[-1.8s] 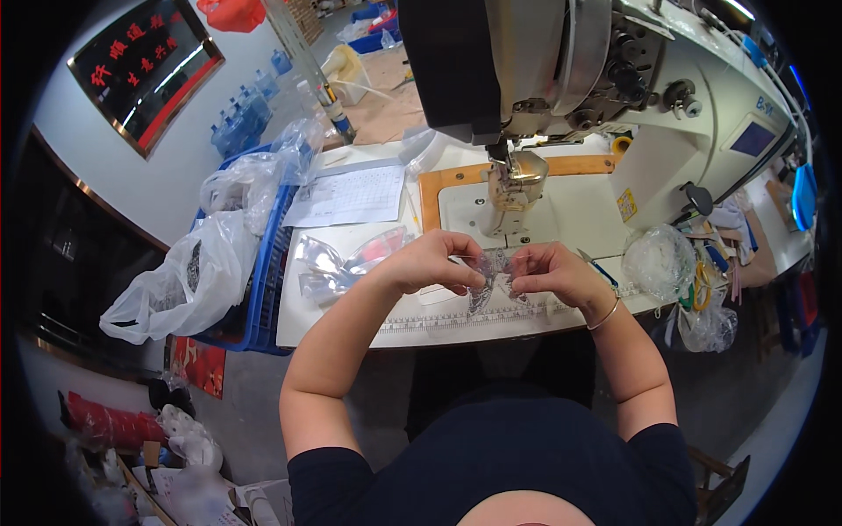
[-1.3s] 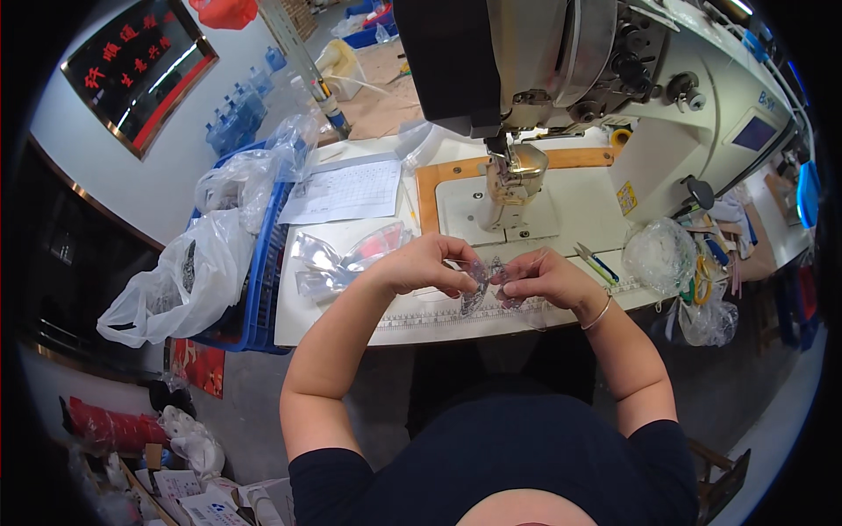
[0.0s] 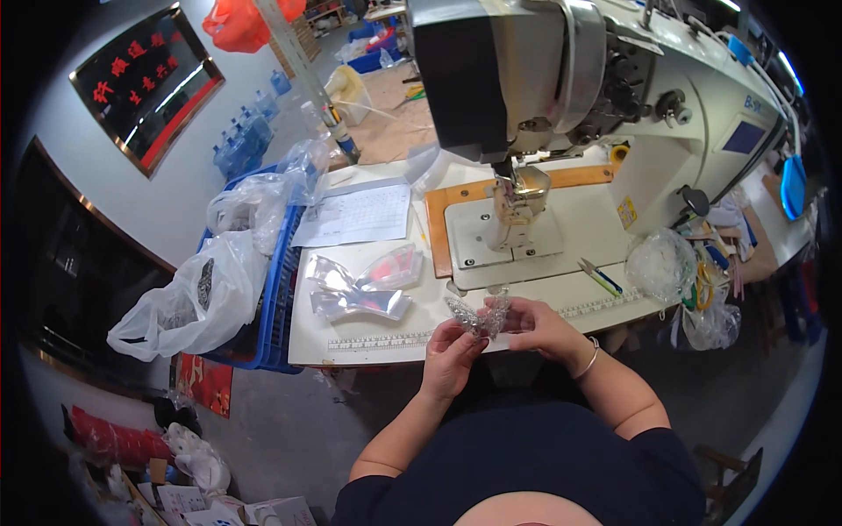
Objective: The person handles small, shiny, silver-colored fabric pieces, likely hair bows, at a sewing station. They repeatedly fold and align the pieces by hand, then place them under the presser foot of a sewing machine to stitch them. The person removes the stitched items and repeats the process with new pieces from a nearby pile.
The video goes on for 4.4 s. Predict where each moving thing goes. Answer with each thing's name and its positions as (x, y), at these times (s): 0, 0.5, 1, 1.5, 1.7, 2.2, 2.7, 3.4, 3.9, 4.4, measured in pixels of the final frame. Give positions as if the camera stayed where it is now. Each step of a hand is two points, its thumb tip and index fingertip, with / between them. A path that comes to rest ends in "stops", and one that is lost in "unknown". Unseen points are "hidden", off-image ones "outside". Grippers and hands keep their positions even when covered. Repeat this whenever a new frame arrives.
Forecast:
silver rhinestone bow on clear plastic strip: (482, 320) (485, 322) (497, 331) (499, 331) (499, 327) (504, 320) (507, 322) (516, 318) (513, 319) (520, 311)
left hand: (467, 339)/(461, 321) (478, 335)/(467, 315) (485, 341)/(477, 325) (485, 341)/(475, 317) (484, 340)/(473, 314) (499, 332)/(497, 310) (502, 331)/(495, 320) (506, 333)/(501, 318) (507, 332)/(498, 320) (477, 314)/(485, 297)
right hand: (507, 343)/(491, 310) (497, 336)/(499, 313) (509, 336)/(503, 318) (511, 335)/(507, 316) (517, 320)/(509, 307) (527, 302)/(510, 306) (529, 303)/(515, 312) (536, 294)/(526, 305) (536, 299)/(528, 306) (537, 309)/(539, 298)

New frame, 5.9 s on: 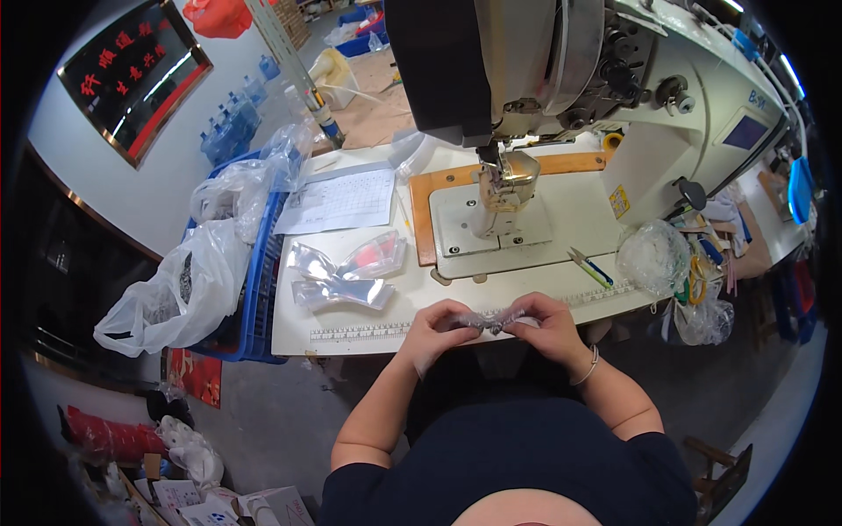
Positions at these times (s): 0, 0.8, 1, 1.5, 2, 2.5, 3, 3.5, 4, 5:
left hand: (471, 333)/(473, 317) (463, 321)/(463, 300) (462, 323)/(464, 305) (458, 334)/(462, 329) (476, 333)/(469, 316) (476, 329)/(465, 311) (467, 334)/(456, 317) (478, 331)/(469, 317) (476, 329)/(467, 316) (481, 324)/(472, 311)
right hand: (508, 326)/(511, 315) (506, 317)/(516, 305) (501, 325)/(506, 311) (508, 340)/(506, 329) (502, 325)/(508, 316) (503, 323)/(521, 277) (509, 341)/(485, 316) (503, 326)/(497, 313) (502, 324)/(501, 317) (506, 323)/(500, 307)

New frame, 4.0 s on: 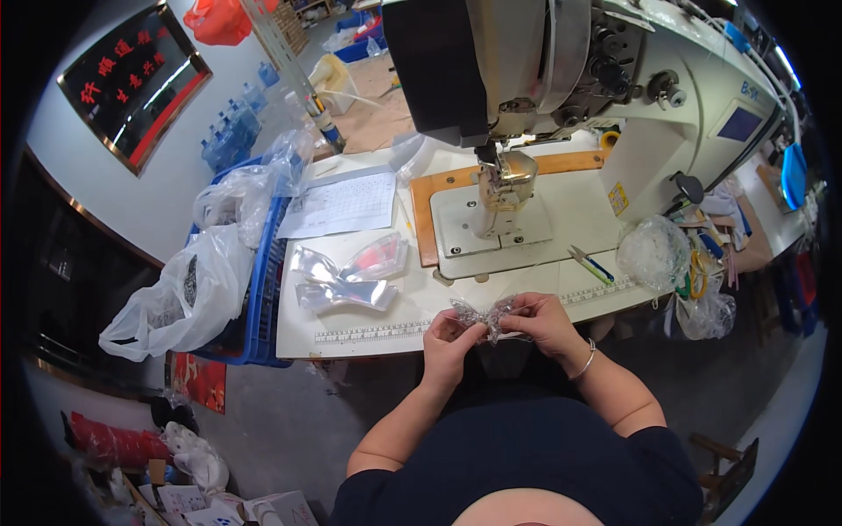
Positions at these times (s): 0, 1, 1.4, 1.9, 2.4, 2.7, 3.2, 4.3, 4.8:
silver rhinestone bow on clear plastic strip: (488, 320) (493, 315) (493, 320) (491, 317) (493, 315) (493, 313) (495, 315) (488, 330) (489, 302)
left hand: (479, 327)/(469, 315) (483, 322)/(475, 310) (486, 326)/(475, 314) (493, 326)/(476, 313) (487, 321)/(473, 305) (487, 322)/(475, 307) (489, 323)/(475, 309) (482, 326)/(483, 314) (461, 324)/(447, 272)
right hand: (504, 322)/(503, 316) (508, 321)/(502, 306) (502, 323)/(505, 311) (502, 319)/(504, 310) (506, 310)/(502, 301) (507, 314)/(504, 302) (507, 313)/(504, 302) (516, 338)/(502, 330) (509, 294)/(506, 296)

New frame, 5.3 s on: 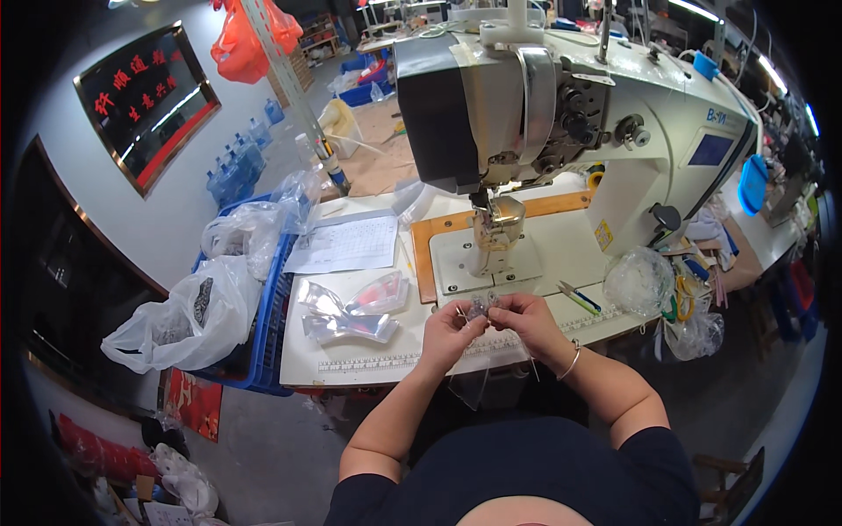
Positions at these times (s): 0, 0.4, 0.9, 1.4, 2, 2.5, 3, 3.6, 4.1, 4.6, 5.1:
silver rhinestone bow on clear plastic strip: (480, 309) (479, 296) (489, 255) (487, 235) (483, 238) (484, 225) stops
left hand: (484, 322)/(479, 307) (485, 306)/(475, 300) (490, 256)/(483, 253) (487, 234)/(485, 231) (483, 231)/(483, 230) (479, 217)/(482, 220) (477, 217)/(480, 217) (476, 213)/(480, 218) (470, 210)/(474, 211) (472, 212)/(476, 208) (471, 207)/(478, 198)
right hand: (494, 311)/(493, 312) (494, 299)/(491, 299) (511, 250)/(505, 251) (516, 231)/(511, 235) (523, 238)/(522, 237) (520, 200)/(526, 213) (512, 222)/(517, 235) (512, 221)/(521, 232) stops

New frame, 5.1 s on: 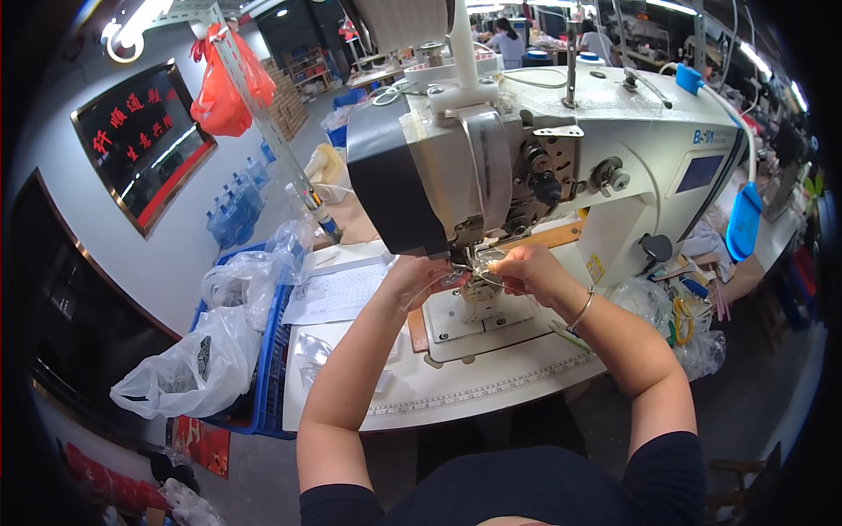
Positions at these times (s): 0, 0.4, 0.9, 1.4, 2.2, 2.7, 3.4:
silver rhinestone bow on clear plastic strip: (470, 274) (467, 280) (493, 396) (474, 380) (474, 387) (475, 387) (459, 380)
left hand: (453, 260)/(460, 248) (452, 276)/(457, 266) (464, 415)/(468, 419) (438, 407)/(441, 391) (462, 387)/(456, 375) (458, 378)/(459, 370) (448, 392)/(451, 383)
right hand: (492, 267)/(507, 277) (494, 285)/(508, 293) (528, 351)/(500, 359) (495, 376)/(497, 340) (491, 386)/(515, 338) (491, 386)/(517, 337) (483, 384)/(480, 371)

